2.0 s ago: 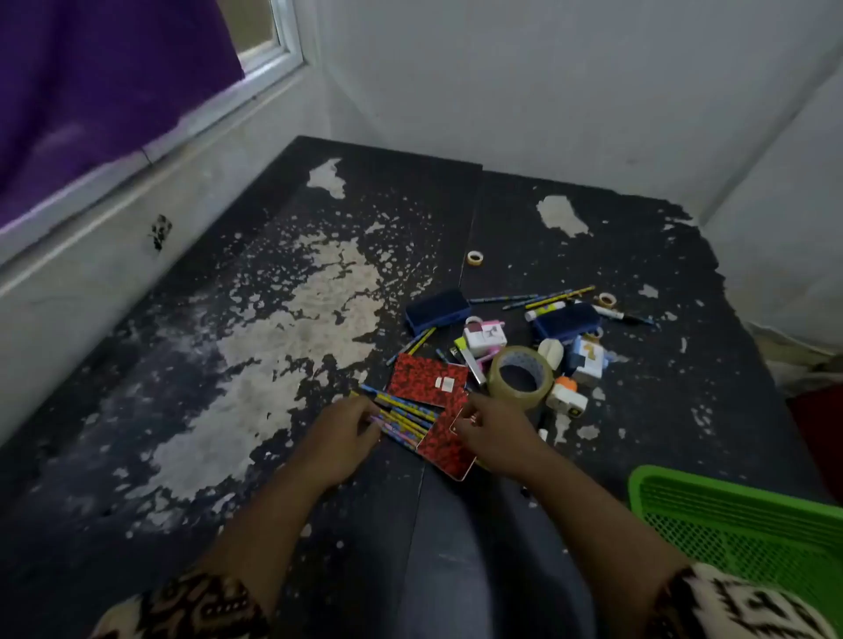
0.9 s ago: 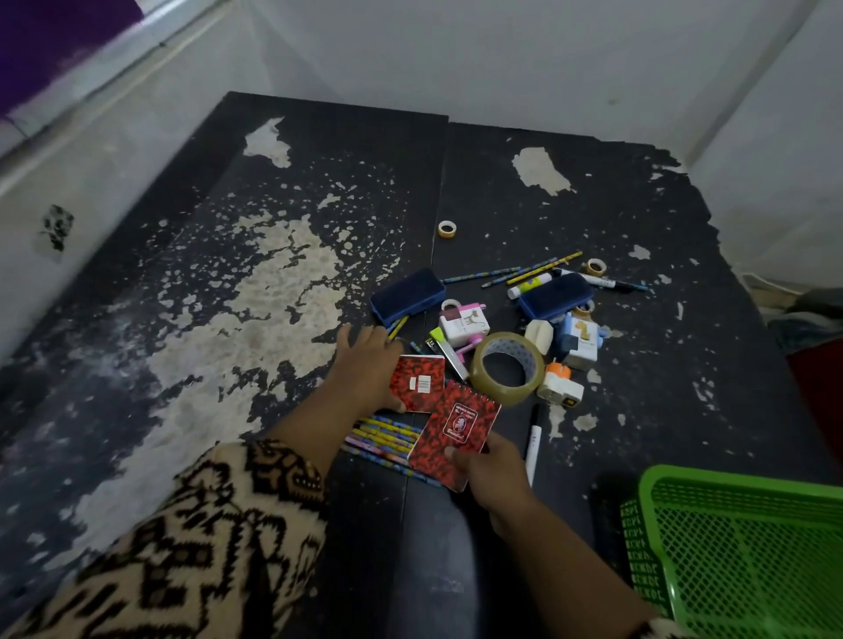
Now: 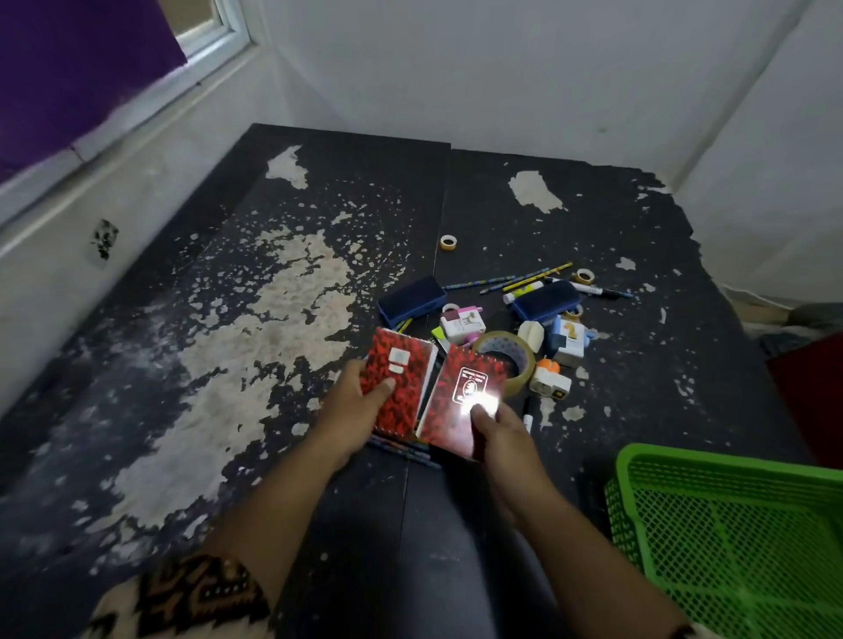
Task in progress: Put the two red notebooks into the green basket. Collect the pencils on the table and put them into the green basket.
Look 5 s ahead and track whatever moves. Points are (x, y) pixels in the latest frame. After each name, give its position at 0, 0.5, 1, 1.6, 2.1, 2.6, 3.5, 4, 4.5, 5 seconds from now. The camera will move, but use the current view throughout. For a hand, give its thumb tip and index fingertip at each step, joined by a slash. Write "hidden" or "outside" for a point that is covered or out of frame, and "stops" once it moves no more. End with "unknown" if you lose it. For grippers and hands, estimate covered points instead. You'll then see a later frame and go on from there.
red notebook: (461, 401) (515, 444) (717, 506) (637, 541) (611, 530) (614, 512) stops
red notebook: (396, 382) (521, 453) (747, 525) (660, 557) (634, 544) hidden hidden hidden hidden hidden
green plastic basket: (735, 543) (735, 543) (735, 543) (692, 570) (698, 562) (698, 515) stops
bunch of blue and yellow pencils: (402, 451) (402, 451) (402, 451) (402, 451) (402, 451) (402, 451) (393, 431) (387, 433) (369, 433) (347, 441)
blue pencil: (433, 364) (433, 364) (433, 364) (433, 364) (433, 364) (433, 364) (433, 364) (433, 364) (440, 369) (430, 396)
left hand: (393, 376)/(386, 365) (500, 422)/(505, 417) (634, 490)/(589, 470) (605, 512)/(602, 503) (610, 507)/(608, 499) (590, 505)/(597, 504) (366, 437)/(399, 388) (381, 448)/(392, 433) (366, 439)/(369, 422) (371, 423)/(376, 435)
right hand: (473, 407)/(457, 394) (528, 439)/(531, 421) (746, 476)/(724, 477) (653, 522)/(647, 519) (651, 523)/(639, 516) (657, 483)/(645, 458) (469, 456)/(461, 443) (465, 453)/(457, 452) (469, 422)/(470, 416) (467, 423)/(462, 424)

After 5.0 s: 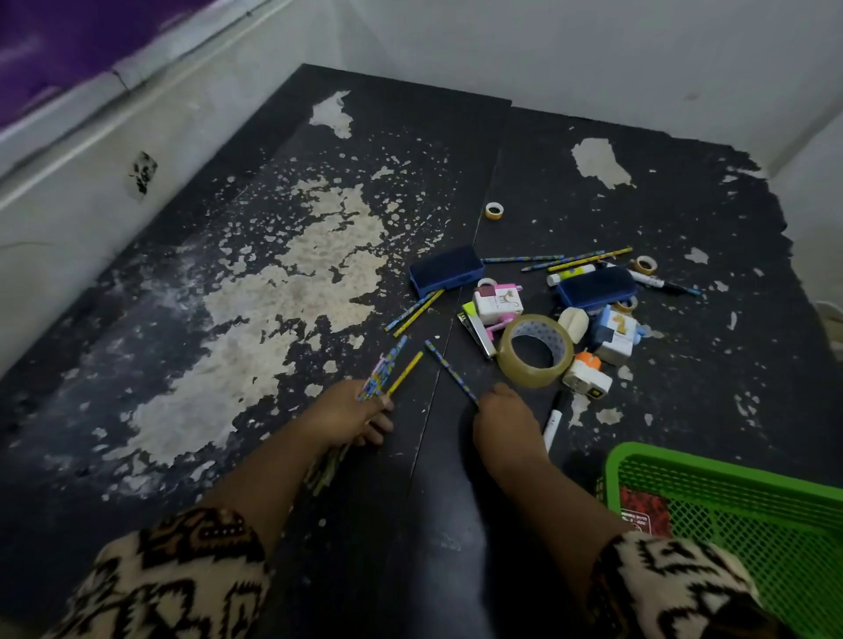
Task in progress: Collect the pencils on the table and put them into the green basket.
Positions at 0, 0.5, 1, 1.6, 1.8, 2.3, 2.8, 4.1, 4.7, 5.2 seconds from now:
bunch of blue and yellow pencils: (360, 410) (370, 406) (341, 397) (328, 389) (322, 396) (386, 426) (653, 591) (738, 626) (784, 637) (751, 622)
blue pencil: (453, 374) (399, 378) (352, 399) hidden hidden hidden hidden hidden hidden hidden
pair of pencils, blue and yellow: (415, 312) (415, 312) (415, 312) (416, 326) (391, 362) (477, 325) (753, 582) outside outside outside
left hand: (386, 395)/(390, 408) (380, 379)/(395, 380) (352, 370)/(357, 376) (338, 363)/(346, 371) (330, 370)/(341, 379) (402, 388)/(406, 391) (685, 516)/(656, 555) (750, 584)/(786, 619) (768, 570)/(793, 614) (720, 597)/(715, 605)
right hand: (488, 410)/(482, 410) (409, 428)/(415, 429) (404, 378)/(405, 368) (378, 343)/(378, 337) (367, 378)/(362, 371) (473, 337)/(472, 330) (731, 509)/(748, 561) outside outside (745, 637)/outside

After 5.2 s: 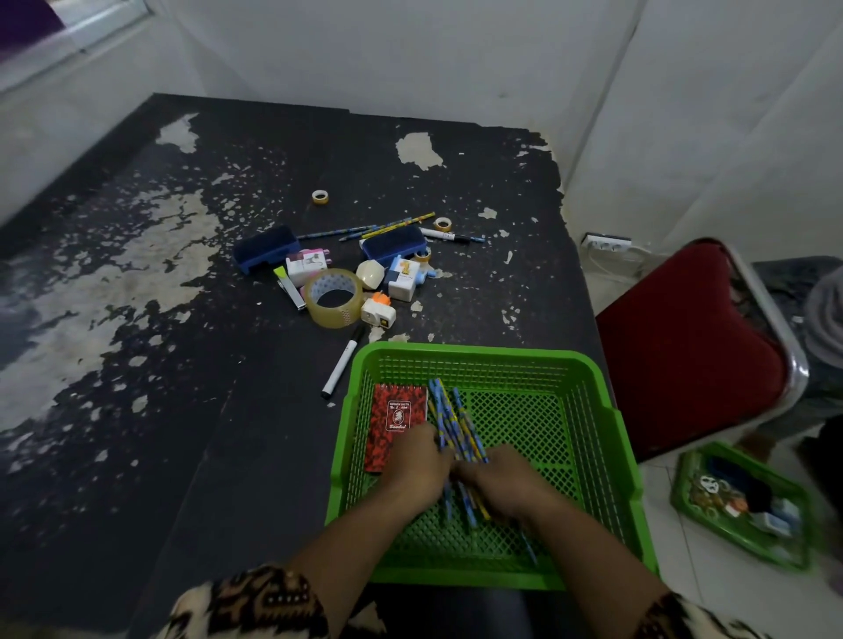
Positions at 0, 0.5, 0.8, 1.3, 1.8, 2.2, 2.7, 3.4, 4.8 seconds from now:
bunch of blue and yellow pencils: (453, 451) (463, 459) (469, 453) (471, 450) (464, 451) (453, 454) (441, 460) (337, 415) (337, 415)
pair of pencils, blue and yellow: (490, 468) (506, 472) (497, 457) (488, 452) (479, 449) (472, 446) (472, 444) hidden hidden
left hand: (447, 445)/(445, 452) (450, 459)/(457, 439) (479, 488)/(467, 422) (424, 446)/(436, 425) (451, 454)/(451, 409) (443, 455)/(442, 409) (437, 451)/(436, 427) (309, 357)/(314, 353) (377, 229)/(370, 216)
right hand: (451, 463)/(463, 490) (491, 430)/(493, 460) (499, 446)/(508, 439) (492, 447)/(496, 434) (477, 445)/(476, 417) (464, 439)/(467, 405) (461, 447)/(456, 421) (378, 336)/(377, 330) (388, 251)/(385, 225)

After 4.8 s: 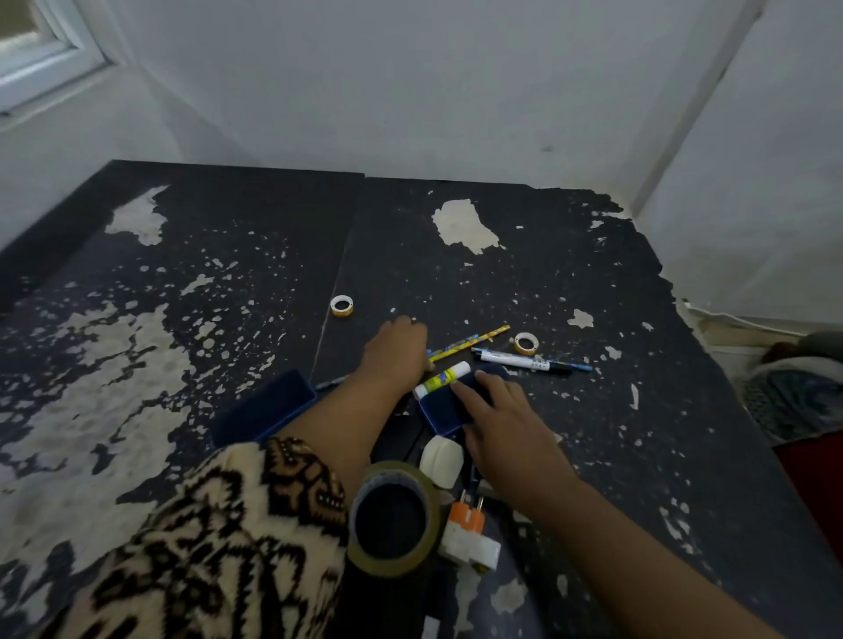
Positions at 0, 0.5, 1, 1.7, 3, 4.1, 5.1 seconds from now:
few blue and yellow pencils: (435, 356) (428, 348) (422, 345) (430, 317) outside outside outside
blue pencil: (553, 365) (553, 365) (551, 363) (556, 378) outside outside outside
left hand: (431, 362)/(417, 339) (401, 351)/(406, 340) (395, 353)/(399, 339) (394, 340)/(413, 318) outside outside outside
right hand: (465, 420)/(455, 372) (473, 434)/(496, 360) (577, 380)/(571, 362) (587, 431)/(595, 427) outside outside outside

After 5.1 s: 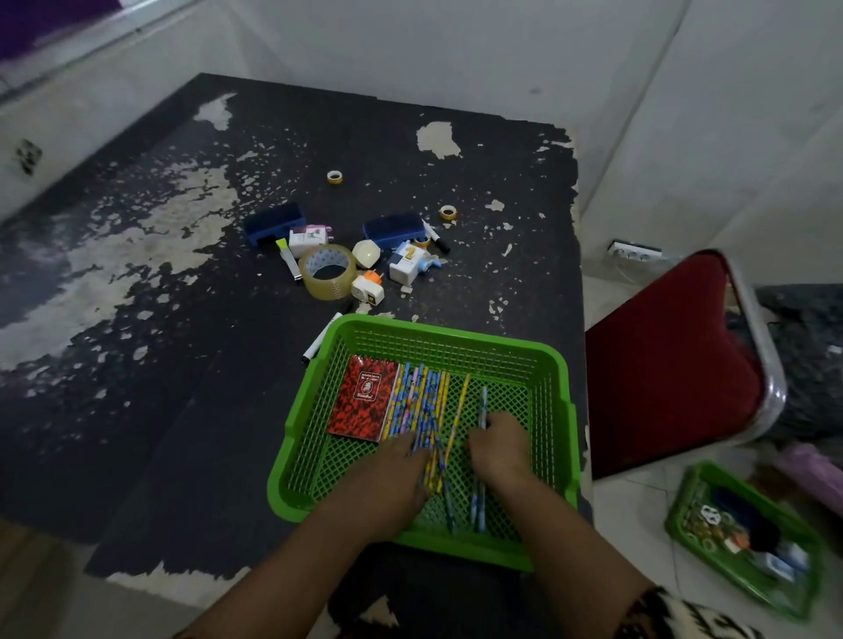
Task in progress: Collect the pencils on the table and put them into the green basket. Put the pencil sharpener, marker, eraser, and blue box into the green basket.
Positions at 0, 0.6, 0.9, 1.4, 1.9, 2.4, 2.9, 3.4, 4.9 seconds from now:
bunch of blue and yellow pencils: (415, 411) (420, 408) (420, 414) (420, 425) (418, 423) (418, 422) (412, 417) (387, 399) (387, 399)
few blue and yellow pencils: (449, 445) (451, 426) (449, 428) (448, 428) (444, 426) (444, 421) (437, 418) (409, 399) (409, 399)
blue pencil: (482, 455) (461, 432) (460, 432) (464, 420) (462, 419) (462, 415) (458, 417) hidden hidden
blue and white pencil sharpener: (408, 262) (408, 262) (408, 262) (408, 262) (408, 262) (408, 262) (408, 262) (408, 262) (442, 281)
left hand: (430, 484)/(430, 436) (448, 480)/(445, 412) (424, 513)/(445, 412) (404, 481)/(412, 423) (394, 475)/(391, 442) (405, 488)/(398, 448) (401, 454)/(387, 437) (325, 335)/(312, 347) (358, 294)/(355, 303)
right hand: (478, 432)/(472, 441) (468, 431)/(463, 414) (456, 437)/(462, 410) (422, 497)/(449, 401) (418, 484)/(443, 400) (411, 498)/(428, 406) (418, 444)/(435, 394) (378, 318)/(382, 312) (420, 310)/(456, 256)

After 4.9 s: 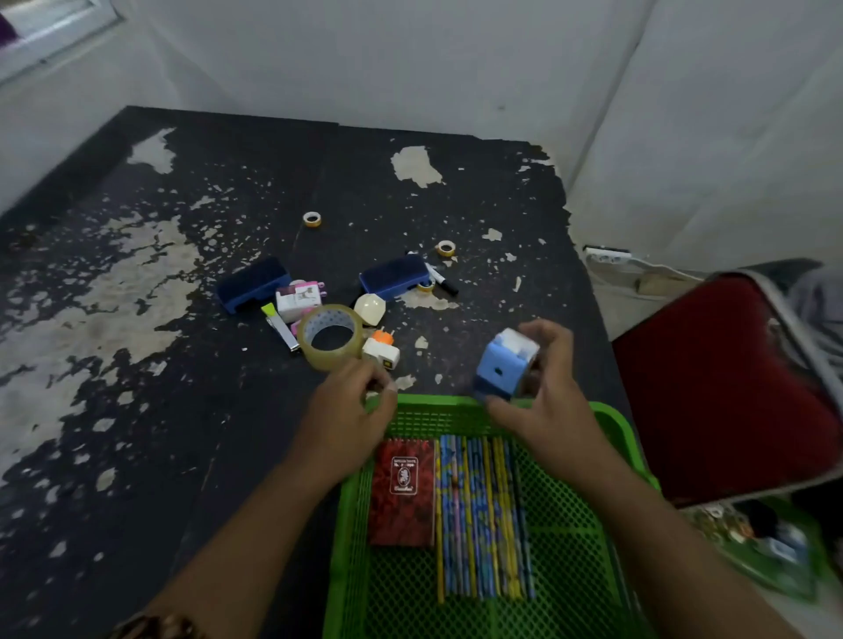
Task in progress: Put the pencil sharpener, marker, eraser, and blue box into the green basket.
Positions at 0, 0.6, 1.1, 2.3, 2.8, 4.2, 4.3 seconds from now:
blue and white pencil sharpener: (507, 364) (559, 450) (549, 438) (557, 445) stops
white marker with black cap: (346, 419) (346, 419) hidden (427, 443) (499, 557) (531, 514) (531, 513)
left hand: (394, 382)/(392, 392) (470, 437)/(472, 382) (350, 367)/(357, 370) (430, 442)/(443, 436) (503, 576)/(507, 588) (404, 563)/(406, 555) (405, 565)/(407, 558)
right hand: (484, 401)/(519, 331) (530, 466)/(579, 436) (523, 460)/(573, 422) (436, 393)/(443, 414) (487, 535)/(506, 553) (528, 509)/(531, 522) (529, 510)/(539, 531)

